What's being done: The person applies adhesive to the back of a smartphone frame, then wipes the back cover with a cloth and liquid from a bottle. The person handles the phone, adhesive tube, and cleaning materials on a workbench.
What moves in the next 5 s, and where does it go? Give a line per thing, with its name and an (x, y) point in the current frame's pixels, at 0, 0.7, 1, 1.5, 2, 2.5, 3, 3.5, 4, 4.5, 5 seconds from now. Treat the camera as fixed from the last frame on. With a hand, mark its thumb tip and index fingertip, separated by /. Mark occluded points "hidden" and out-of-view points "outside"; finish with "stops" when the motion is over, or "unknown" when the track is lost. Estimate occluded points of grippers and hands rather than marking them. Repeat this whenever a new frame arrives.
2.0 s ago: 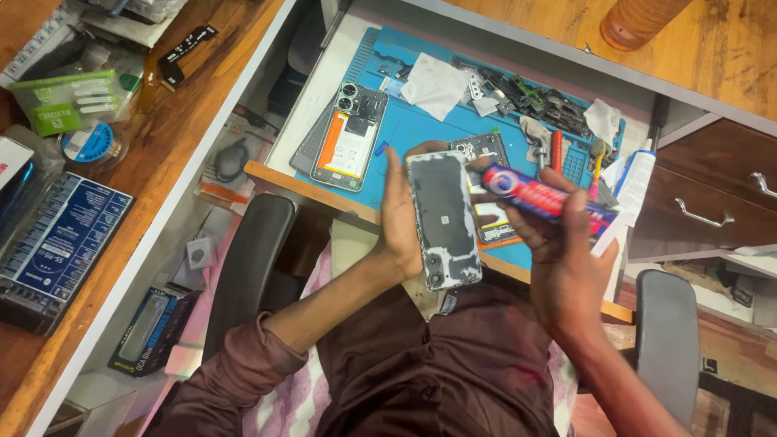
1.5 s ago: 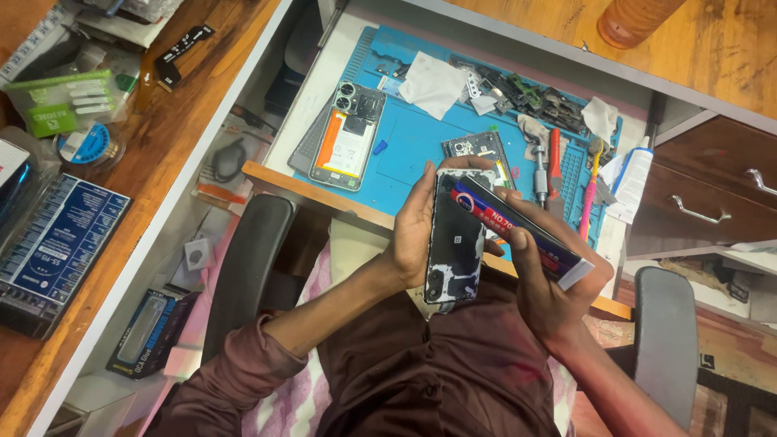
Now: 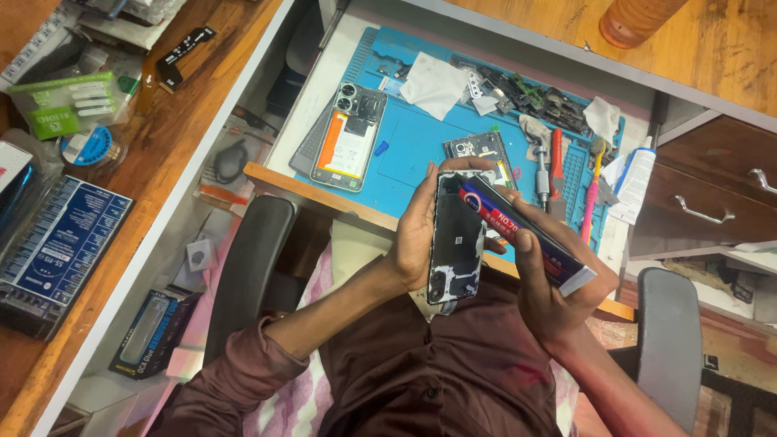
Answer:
black phone back cover: (459, 237) (452, 229) (441, 214) stops
blue and red adhesive tube: (522, 232) (537, 226) (521, 224) (474, 231) (483, 227) (476, 231) (488, 226) (486, 227) (495, 222) (495, 224) (505, 221)
left hand: (425, 161)/(487, 163) (404, 160)/(470, 152) (379, 154)/(453, 129) (380, 151)/(453, 137) (382, 152)/(454, 134) (380, 149)/(456, 137) (382, 152)/(456, 134) (382, 150)/(457, 134) (383, 154)/(456, 136) (383, 152)/(458, 140) (384, 152)/(463, 133)
right hand: (520, 226)/(525, 201) (548, 219)/(543, 203) (538, 224)/(523, 193) (477, 226)/(482, 196) (487, 226)/(490, 197) (482, 227)/(482, 202) (494, 220)/(493, 196) (492, 225)/(493, 200) (500, 220)/(503, 196) (500, 220)/(505, 197) (512, 218)/(514, 194)

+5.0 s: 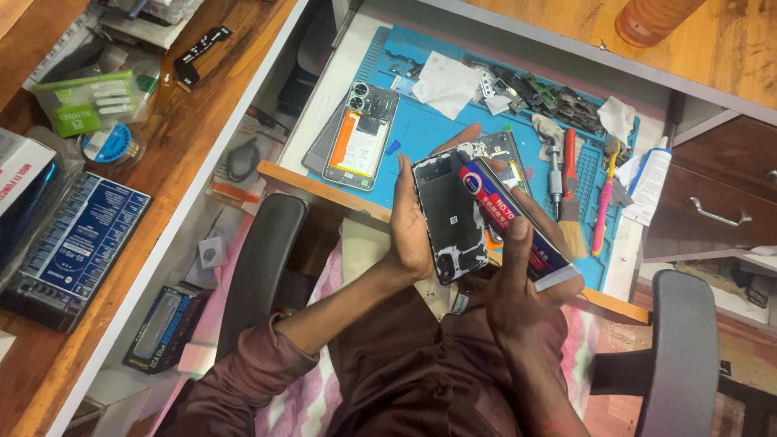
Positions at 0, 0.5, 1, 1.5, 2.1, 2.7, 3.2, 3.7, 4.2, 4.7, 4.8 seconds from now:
black phone back cover: (450, 216) (451, 217) (452, 216) (452, 216) (449, 209) (499, 203) (475, 223) (454, 203) stops
blue and red adhesive tube: (514, 222) (515, 223) (517, 222) (519, 222) (581, 220) (616, 179) (616, 191) (491, 257) (471, 256) stops
left hand: (393, 152)/(472, 134) (393, 154)/(477, 132) (395, 152)/(480, 134) (395, 155)/(481, 132) (381, 159)/(451, 122) (384, 175)/(432, 115) (469, 176)/(529, 173) (447, 168)/(500, 148) (450, 171)/(504, 154) stops
right hand: (521, 219)/(523, 195) (523, 220)/(524, 197) (524, 219)/(529, 195) (526, 220)/(528, 196) (618, 234)/(594, 199) (660, 211)/(609, 166) (661, 212)/(625, 165) (494, 255)/(493, 230) (466, 251)/(470, 223) stops

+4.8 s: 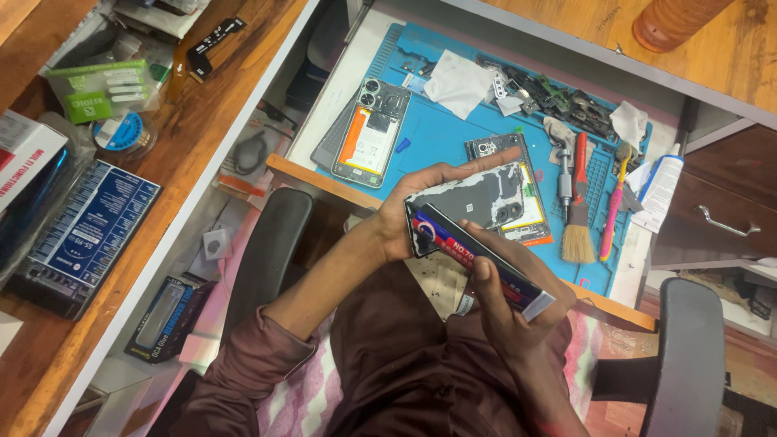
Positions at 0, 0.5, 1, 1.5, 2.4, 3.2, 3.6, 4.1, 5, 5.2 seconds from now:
blue and red adhesive tube: (478, 257) (483, 255) (493, 252) (489, 254) (490, 250) (508, 246) (498, 250) (508, 247) (510, 248) (520, 244)
left hand: (463, 170)/(520, 153) (461, 171)/(517, 153) (459, 168)/(514, 153) (459, 156)/(514, 149) (453, 150)/(512, 146) (458, 146)/(516, 145) (456, 145)/(514, 145) (453, 150)/(508, 145) (454, 150)/(511, 146) (459, 146)/(517, 142)
right hand: (476, 251)/(480, 226) (483, 251)/(486, 224) (496, 243)/(494, 224) (494, 249)/(492, 226) (495, 245)/(494, 222) (514, 238)/(514, 217) (505, 241)/(503, 224) (516, 237)/(514, 218) (518, 240)/(518, 219) (529, 236)/(525, 215)

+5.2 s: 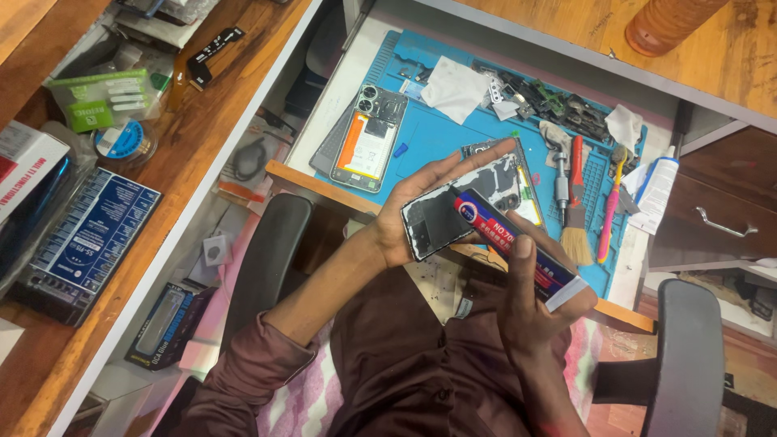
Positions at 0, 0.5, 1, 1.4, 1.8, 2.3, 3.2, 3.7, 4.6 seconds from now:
blue and red adhesive tube: (516, 245) (524, 243) (519, 244) (531, 241) (525, 244) (538, 239) (546, 235) stops
right hand: (525, 236)/(521, 216) (533, 233)/(531, 215) (528, 236)/(524, 216) (538, 231)/(534, 212) (531, 234)/(530, 213) (546, 226)/(540, 210) (552, 224)/(548, 208) (560, 225)/(555, 209) (558, 232)/(551, 219)

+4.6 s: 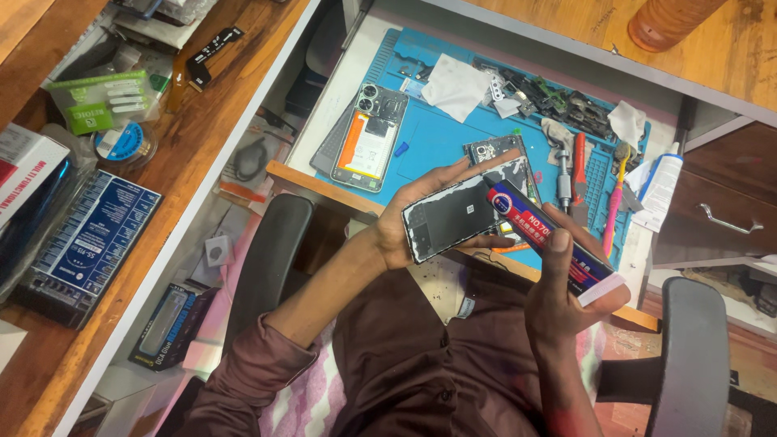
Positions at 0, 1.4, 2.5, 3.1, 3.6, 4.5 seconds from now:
blue and red adhesive tube: (551, 239) (549, 242) (564, 237) (567, 237) (570, 233) (574, 233)
right hand: (560, 232)/(553, 219) (556, 235)/(553, 216) (571, 233)/(571, 212) (574, 227)/(573, 211) (578, 221)/(578, 206) (581, 223)/(580, 204)

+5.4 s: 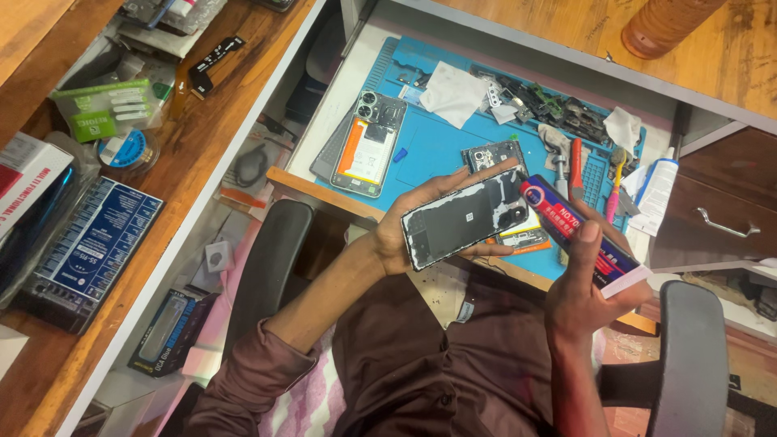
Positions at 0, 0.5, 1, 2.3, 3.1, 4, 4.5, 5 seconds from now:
black phone back cover: (466, 217) (465, 217) (465, 218) (466, 217) (464, 217) (446, 188) (451, 175) (320, 99)
blue and red adhesive tube: (582, 232) (586, 232) (587, 232) (592, 234) (596, 236) (612, 203) (459, 196) (378, 127)
left hand: (457, 167)/(513, 162) (458, 166)/(514, 164) (458, 167)/(514, 164) (461, 174)/(515, 161) (453, 177)/(512, 163) (458, 196)/(448, 105) (464, 212)/(480, 188) (408, 141)/(392, 114)
right hand: (591, 221)/(584, 207) (600, 222)/(592, 206) (598, 222)/(593, 209) (607, 225)/(593, 219) (612, 231)/(601, 219) (661, 225)/(610, 190) (509, 213)/(476, 216) (463, 177)/(466, 162)

